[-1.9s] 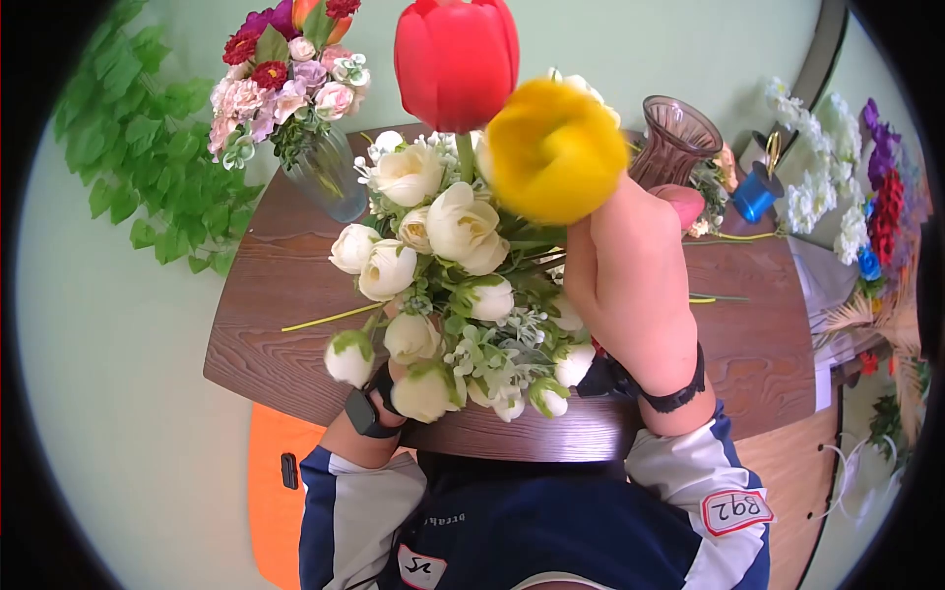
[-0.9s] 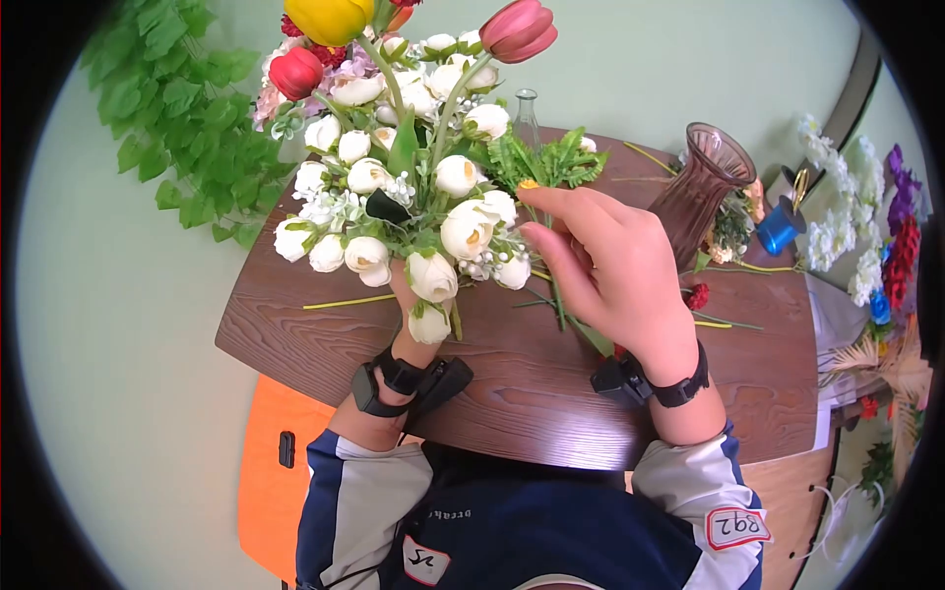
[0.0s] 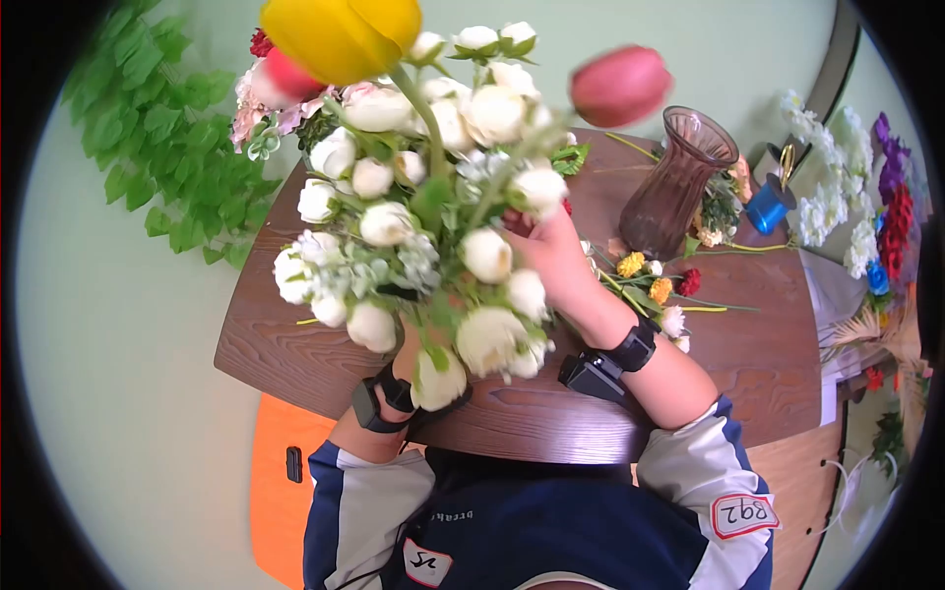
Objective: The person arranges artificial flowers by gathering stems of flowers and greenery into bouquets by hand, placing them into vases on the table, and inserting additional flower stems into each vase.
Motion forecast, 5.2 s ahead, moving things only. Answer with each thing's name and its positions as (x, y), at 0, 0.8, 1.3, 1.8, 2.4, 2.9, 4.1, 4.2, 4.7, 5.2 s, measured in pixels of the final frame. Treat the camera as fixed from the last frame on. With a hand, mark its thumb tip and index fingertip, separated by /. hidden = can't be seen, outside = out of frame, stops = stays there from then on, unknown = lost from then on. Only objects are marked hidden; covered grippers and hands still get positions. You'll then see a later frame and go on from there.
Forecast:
bouquet of white flowers and tulips: (428, 214) (312, 197) (359, 215) (412, 208) (410, 205) (446, 220) (399, 207) (389, 207) (382, 212) (387, 194)
green fern bunch with small yellow flower: (564, 155) (564, 155) (564, 155) (549, 162) (749, 48) (685, 43) (641, 158) (636, 168) (620, 163) (548, 89)
pale pink two-bloom flower stem: hidden (504, 245) (519, 238) (524, 274) (482, 345) stops
left hand: (450, 274)/(432, 251) (400, 231)/(397, 263) (443, 244)/(439, 279) (424, 271)/(433, 266) (414, 279)/(422, 268) (409, 300)/(417, 285) (418, 315)/(424, 294) (425, 301)/(428, 278) (418, 306)/(404, 284) (429, 268)/(425, 242)
right hand: (478, 226)/(474, 201) (483, 292)/(496, 281) (519, 221)/(540, 216) (512, 253)/(534, 259) (631, 120)/(629, 122) (591, 145)/(584, 136) (458, 280)/(461, 254) (450, 301)/(450, 254) (431, 314)/(425, 284) (418, 314)/(420, 270)

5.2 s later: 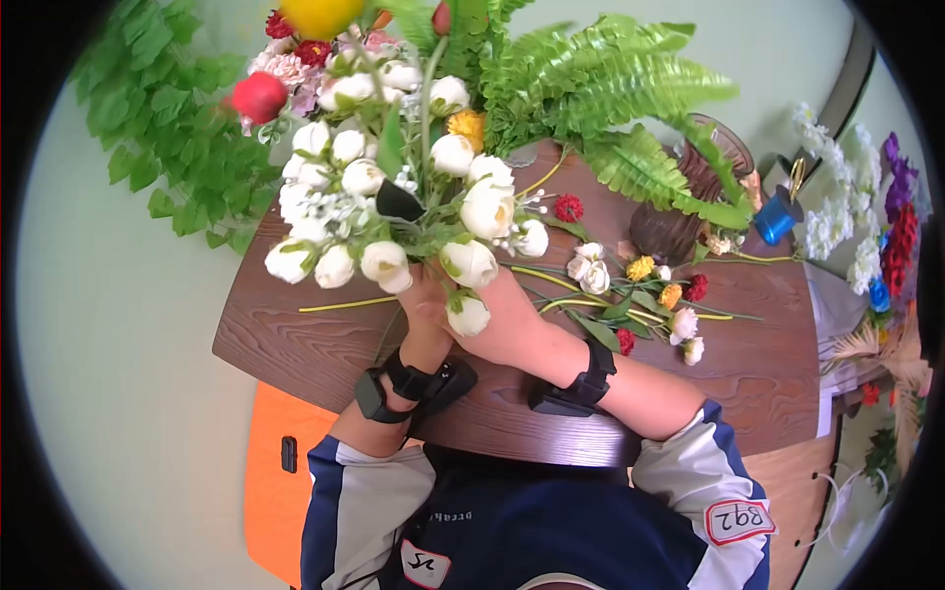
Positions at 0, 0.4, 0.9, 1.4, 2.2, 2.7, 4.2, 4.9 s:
bouquet of white flowers and tulips: (402, 184) (411, 200) (399, 201) (400, 226) (416, 187) (452, 201) (506, 252) (497, 231)
green fern bunch with small yellow flower: (591, 88) (599, 89) (568, 73) (331, 102) (504, 53) (647, 123) (587, 60) (579, 49)
left hand: (440, 262)/(436, 235) (455, 292)/(460, 276) (414, 303)/(412, 269) (446, 287)/(446, 262) (468, 253)/(468, 234) (474, 293)/(464, 256) (452, 399)/(460, 369) (552, 361)/(573, 329)
right hand: (429, 309)/(433, 264) (445, 313)/(435, 281) (444, 294)/(447, 257) (463, 296)/(445, 256) (458, 299)/(456, 245) (514, 293)/(501, 273) (614, 299)/(611, 280) (528, 232)/(522, 207)

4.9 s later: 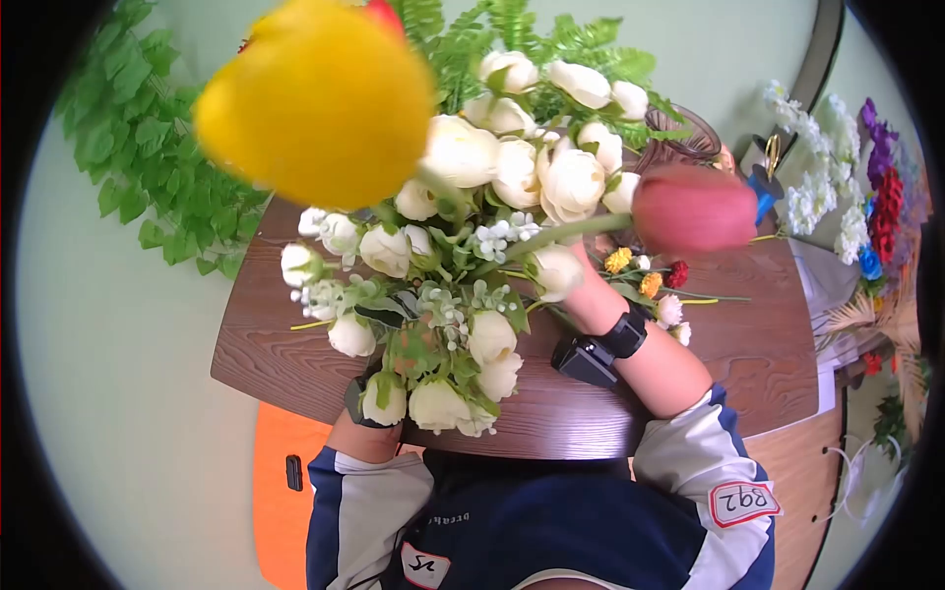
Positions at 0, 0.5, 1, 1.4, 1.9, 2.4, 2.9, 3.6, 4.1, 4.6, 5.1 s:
bouquet of white flowers and tulips: (465, 236) (461, 243) (471, 250) (475, 269) (476, 261) (466, 238) (493, 266) (459, 232) (435, 217) (485, 255) (477, 262)
green fern bunch with small yellow flower: (532, 52) (513, 45) (510, 49) (485, 55) (583, 56) (571, 56) (605, 68) (591, 59) (500, 53) (539, 53) (529, 47)
left hand: (529, 357)/(548, 324) (518, 393)/(550, 360) (495, 455)/(540, 429) (441, 529)/(494, 515) (483, 493)/(516, 475) (506, 412)/(537, 392) (469, 451)/(497, 431) (488, 318)/(507, 300) (480, 298)/(483, 291) (466, 315)/(467, 305) (441, 337)/(439, 325)
right hand: (497, 234)/(491, 211) (483, 242)/(475, 227) (537, 253)/(522, 230) (574, 264)/(547, 230) (626, 342)/(606, 303) (544, 237)/(525, 197) (614, 288)/(589, 267) (577, 250)/(563, 221) (498, 205)/(494, 165) (560, 277)/(533, 255) (551, 259)/(534, 217)

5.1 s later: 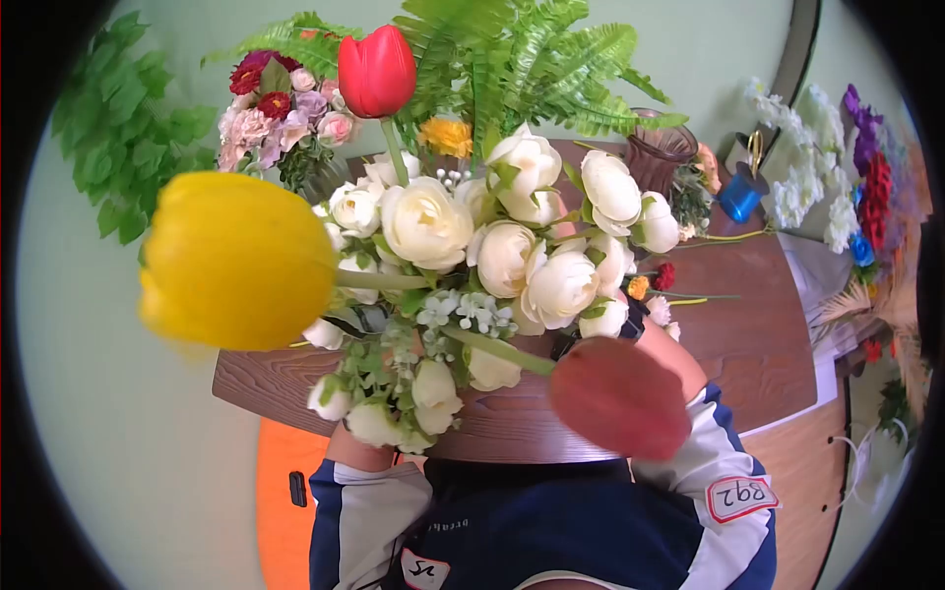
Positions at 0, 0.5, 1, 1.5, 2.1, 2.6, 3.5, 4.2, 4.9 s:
bouquet of white flowers and tulips: (465, 273) (374, 125) outside outside (531, 109) (555, 83) (570, 140) (607, 132) (592, 133)
green fern bunch with small yellow flower: (502, 66) outside hidden hidden outside outside (480, 27) (554, 17) (517, 30)
purple ribbed glass vase: (659, 162) (659, 162) (660, 191) (654, 217) (586, 216) stops
left hand: (433, 345)/(431, 335) (475, 194)/(470, 184) (661, 18)/(654, 29) (642, 20)/(634, 33) (631, 142)/(622, 132) (507, 219)/(518, 196) (508, 199)/(516, 180) (600, 235)/(594, 169) (514, 153)/(515, 114)
right hand: (532, 267)/(515, 228) (686, 115)/(720, 82) (629, 192)/(646, 154) (627, 248)/(629, 190) (638, 206)/(681, 149) (597, 126)/(604, 55) (624, 164)/(600, 133) (680, 59)/(668, 37) (663, 108)/(649, 99)

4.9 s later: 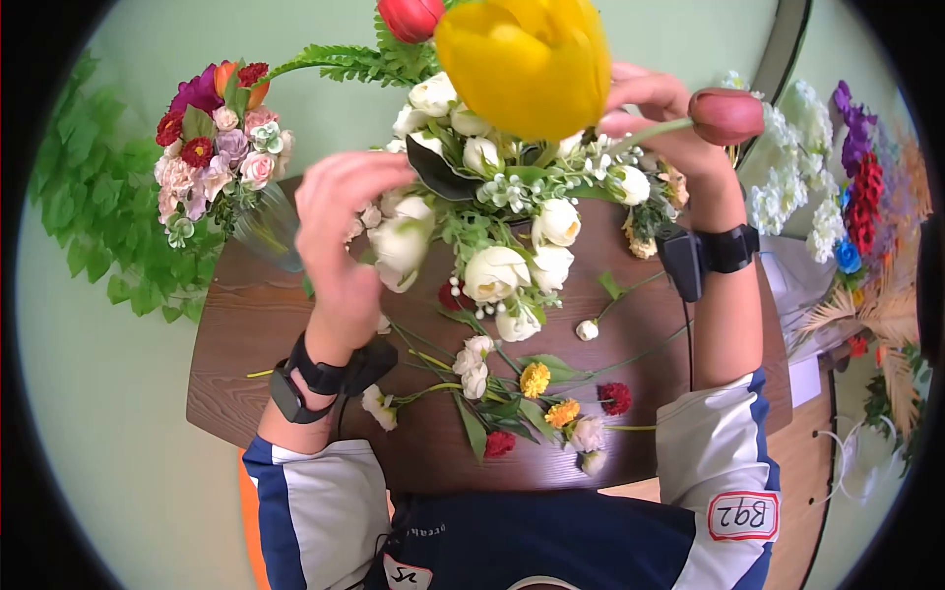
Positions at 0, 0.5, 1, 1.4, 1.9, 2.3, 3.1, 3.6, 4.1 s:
bouquet of white flowers and tulips: (495, 177) (481, 162) (506, 164) (498, 157) (512, 149) (501, 120) (473, 138) (446, 152) (445, 146)
green fern bunch with small yellow flower: (391, 56) (433, 15) (420, 28) (455, 12) (448, 8) (429, 42) (373, 53) (358, 60) (351, 67)
left hand: (383, 226)/(393, 168) (403, 72)/(409, 59) (436, 218)/(432, 184) (399, 204)/(396, 165) (522, 158)/(520, 127) (581, 169)/(565, 163) (502, 267)/(520, 201) (442, 251)/(442, 215) (441, 252)/(433, 211)
right hand: (601, 127)/(583, 117) (647, 31)/(600, 17) (610, 151)/(593, 120) (660, 170)/(659, 107) (590, 149)/(578, 122) (574, 121)/(568, 136) (581, 169)/(621, 139) (524, 129)/(520, 129) (558, 174)/(531, 153)

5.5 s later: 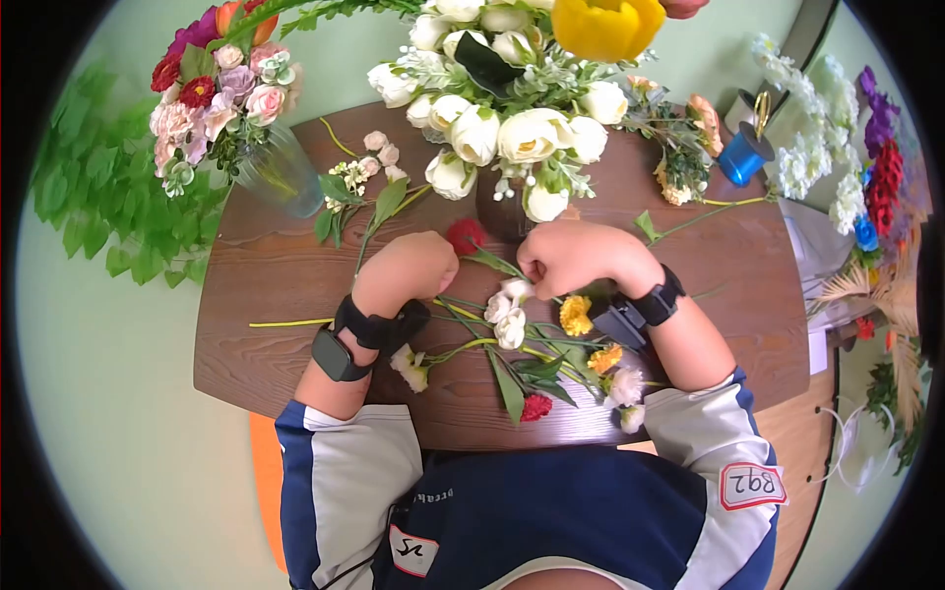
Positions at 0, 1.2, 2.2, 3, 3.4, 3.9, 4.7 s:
bouquet of white flowers and tulips: (502, 88) (502, 88) (519, 84) (596, 140) (559, 145) (566, 127) (566, 127)
green fern bunch with small yellow flower: (347, 12) (347, 12) outside outside outside outside outside
pale pink two-bloom flower stem: (409, 369) (273, 280) (421, 363) (421, 363) (421, 363) (421, 363) hidden
red flower stem: (467, 236) (887, 160) (569, 300) (569, 300) (569, 300) (569, 300) hidden
red flower stem: (536, 406) (466, 199) (531, 381) stops
white berry sprig with leaves: (347, 178) (347, 178) (350, 170) (317, 130) (189, 186) (275, 424) (850, 305)
left hand: (430, 282)/(434, 283) (303, 219)/(297, 209) (350, 185)/(339, 183) (320, 177)/(320, 167) (238, 169)/(206, 181) (326, 351)/(308, 395) (528, 339)/(561, 331)
right hand: (543, 296)/(544, 282) (764, 212)/(748, 206) (554, 189)/(558, 114) (601, 228)/(590, 199) (631, 258)/(647, 232) (569, 409)/(580, 365) (776, 326)/(777, 298)

